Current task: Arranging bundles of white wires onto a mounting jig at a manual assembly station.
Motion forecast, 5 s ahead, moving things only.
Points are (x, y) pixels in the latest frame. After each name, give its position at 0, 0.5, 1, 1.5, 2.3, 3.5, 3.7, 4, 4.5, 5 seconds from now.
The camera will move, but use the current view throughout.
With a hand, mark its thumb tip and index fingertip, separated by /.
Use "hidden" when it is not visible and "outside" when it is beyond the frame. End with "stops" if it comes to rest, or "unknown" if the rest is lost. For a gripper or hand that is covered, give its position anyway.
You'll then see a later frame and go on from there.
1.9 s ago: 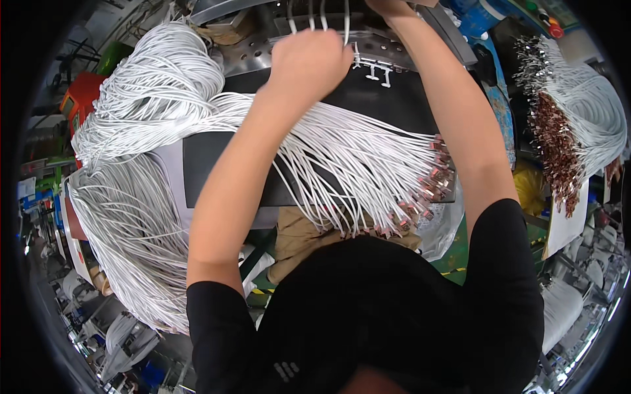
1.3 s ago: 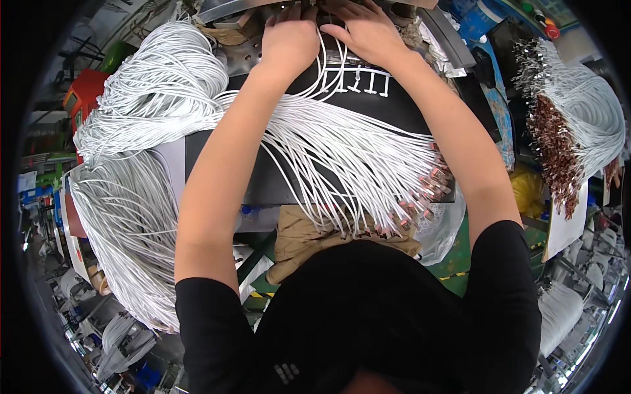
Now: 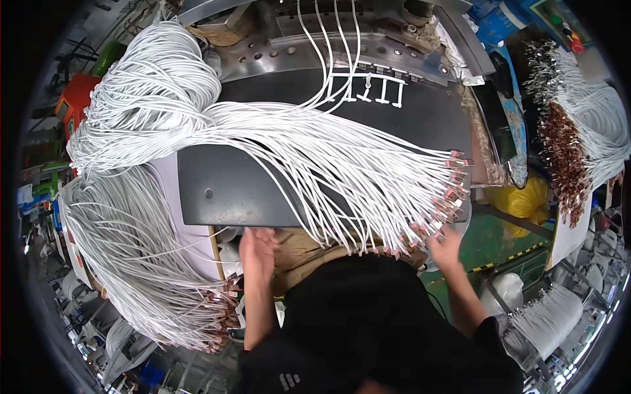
bunch of four white cables: hidden hidden hidden hidden (327, 90) (367, 87) (353, 85) (343, 67) (359, 175) (346, 121)
white plastic runner frame: (367, 89) (367, 89) (367, 89) (375, 93) (444, 210) hidden hidden hidden hidden hidden
left hand: (249, 226)/(262, 230) (265, 218)/(278, 219) (256, 213)/(279, 217) (390, 200)/(394, 181) (248, 85)/(243, 84) (305, 97)/(300, 89) (303, 83)/(305, 85) (292, 67)/(296, 77) (379, 154)/(376, 177) (368, 76)/(377, 82)
right hand: (430, 234)/(429, 233) (433, 228)/(434, 218) (431, 217)/(430, 203) (394, 130)/(386, 111) (447, 210)/(444, 207) (423, 94)/(422, 80) (417, 114)/(408, 94) (397, 109)/(391, 92) (396, 141)/(393, 132) (413, 99)/(410, 91)

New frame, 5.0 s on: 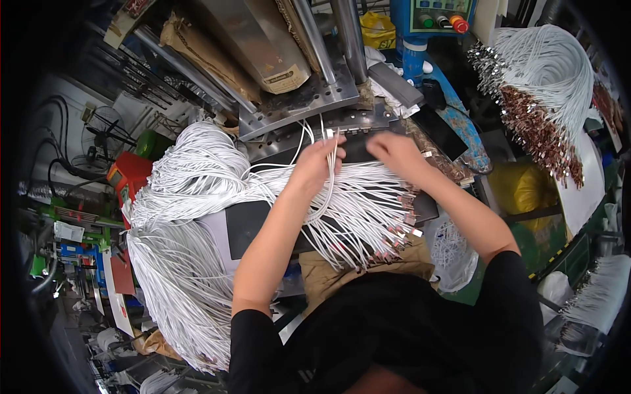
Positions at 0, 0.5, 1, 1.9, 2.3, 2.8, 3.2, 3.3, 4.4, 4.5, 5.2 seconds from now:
bunch of four white cables: (308, 135) (308, 135) (308, 135) (308, 135) (308, 135) (308, 135) (304, 125) (300, 124) hidden hidden hidden
bunch of four white cables: (331, 172) (335, 172) (343, 179) (345, 174) (349, 173) (350, 175) (353, 184) (353, 184) (353, 184) (357, 183) (312, 122)
metal jig bar: (355, 130) (352, 131) (346, 130) (356, 129) (360, 137) (363, 137) (354, 150) (354, 150) (354, 150) (354, 149) (302, 90)
left hand: (335, 139)/(345, 142) (340, 141)/(345, 145) (361, 155)/(360, 158) (350, 147)/(355, 153) (358, 155)/(356, 162) (344, 147)/(344, 157) (320, 131)/(295, 121) (312, 131)/(287, 118) (318, 190)/(312, 184) (347, 197)/(343, 188) (333, 144)/(322, 153)
right hand: (367, 144)/(368, 140) (368, 145)/(361, 130) (367, 132)/(361, 136) (367, 141)/(368, 136) (368, 154)/(369, 146) (369, 152)/(369, 145) (357, 119)/(359, 110) (341, 105)/(341, 96) (364, 122)/(362, 107) (385, 140)/(377, 126) (324, 72)/(325, 69)

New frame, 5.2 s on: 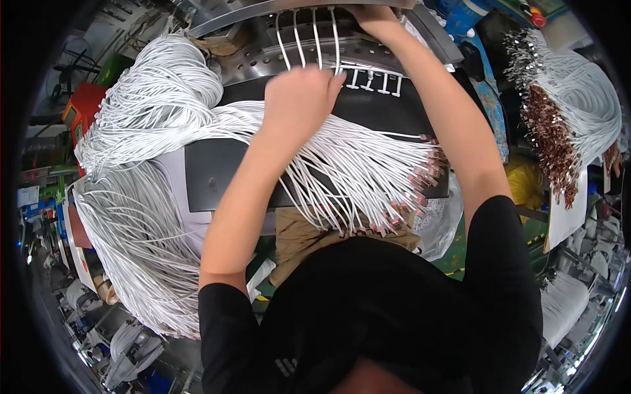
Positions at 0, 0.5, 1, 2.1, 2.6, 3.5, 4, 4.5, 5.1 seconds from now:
bunch of four white cables: (311, 49) (312, 68) stops
bunch of four white cables: hidden hidden hidden hidden hidden hidden (344, 108) (377, 127) (338, 74)
white plastic runner frame: (373, 82) (373, 82) (373, 82) (373, 82) (373, 82) (425, 143) (438, 199) hidden hidden
left hand: (340, 81)/(322, 89) (300, 36)/(291, 28) (301, 26)/(298, 2) (253, 212)/(263, 216) (263, 199)/(280, 202) (320, 130)/(315, 108) (268, 93)/(267, 89) (383, 134)/(369, 124) (274, 85)/(271, 93)
right hand: outside (314, 24)/(318, 8) (320, 29)/(328, 17) (410, 212)/(410, 203) (426, 205)/(426, 193) (439, 158)/(425, 162) (442, 194)/(438, 192) (393, 130)/(402, 98) (399, 100)/(392, 81)

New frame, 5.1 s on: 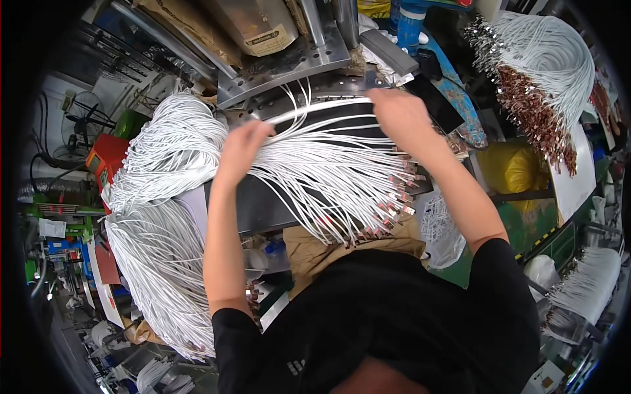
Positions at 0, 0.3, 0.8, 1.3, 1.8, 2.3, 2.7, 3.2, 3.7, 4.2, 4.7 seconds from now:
bunch of four white cables: (317, 106) (345, 121) (330, 146) (325, 142) (335, 142) (338, 144) (331, 143) (339, 137) (339, 140) (339, 143) (344, 153)
metal jig bar: (335, 98) (335, 98) (335, 98) (342, 100) (341, 98) (330, 95) (342, 90) (351, 93) (350, 99) (350, 104) (347, 119)
left hand: (269, 124)/(269, 131) (311, 133)/(303, 149) (338, 118)/(350, 122) (332, 110)/(336, 110) (345, 120)/(346, 127) (347, 118)/(350, 124) (339, 119)/(343, 125) (337, 114)/(345, 122) (328, 113)/(335, 122) (333, 117)/(339, 131) (281, 86)/(279, 88)
right hand: (373, 117)/(364, 102) (386, 111)/(380, 106) (355, 99)/(352, 95) (362, 110)/(358, 90) (356, 100)/(348, 105) (358, 103)/(349, 103) (360, 106)/(356, 101) (359, 107)/(361, 103) (358, 115)/(360, 110) (360, 121)/(359, 114) (352, 93)/(354, 84)

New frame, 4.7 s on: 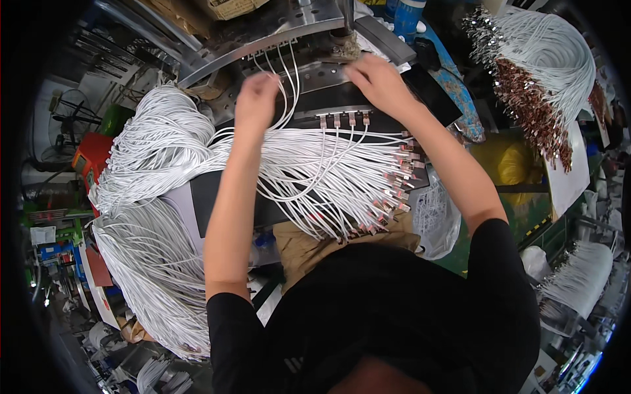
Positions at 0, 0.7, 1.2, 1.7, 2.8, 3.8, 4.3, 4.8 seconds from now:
bunch of four white cables: (283, 84) (229, 66) hidden hidden hidden hidden hidden hidden
bunch of four white cables: (338, 151) (338, 151) (338, 151) (285, 102) (293, 84) (286, 92) stops
metal jig bar: (342, 110) (342, 110) (342, 110) (279, 60) hidden hidden hidden hidden
left hand: (271, 74)/(269, 76) (160, 95)/(179, 91) (320, 159)/(316, 154) (315, 133)/(305, 136) (272, 62)/(269, 47) (259, 229)/(270, 233) (270, 230)/(279, 232) (273, 210)/(290, 210)
right hand: (346, 81)/(349, 72) (309, 21)/(310, 18) (353, 84)/(351, 72) (312, 50)/(311, 46) (291, 55)/(294, 43) (410, 214)/(412, 189) (417, 211)/(423, 184) (420, 141)/(409, 145)

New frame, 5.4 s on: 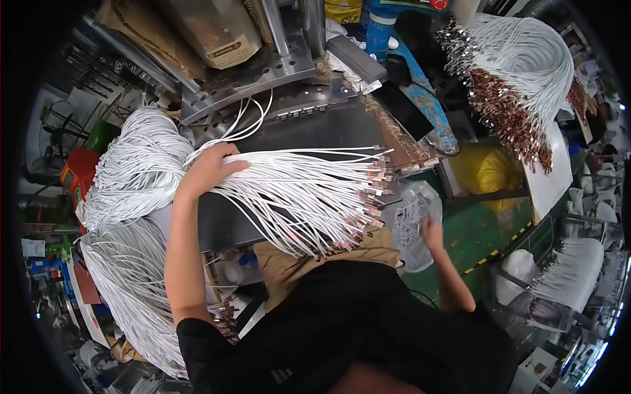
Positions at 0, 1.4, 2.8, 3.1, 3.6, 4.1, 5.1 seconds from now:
bunch of four white cables: hidden (299, 124) (300, 164) (301, 166) (300, 162) (299, 164) (305, 160)
metal jig bar: (301, 111) (301, 111) (306, 104) (303, 107) (310, 116) (314, 114) (316, 118)
left hand: (242, 165)/(235, 155) (274, 131)/(269, 138) (318, 135)/(324, 141) (323, 138)/(327, 144) (317, 141)/(317, 146) (310, 128)/(313, 135) (301, 124)/(304, 134)
right hand: (423, 219)/(423, 225) (341, 124)/(340, 117) (329, 118)/(319, 115) (326, 114)/(320, 111) (323, 126)/(318, 119) (325, 130)/(324, 122) (328, 133)/(327, 123)

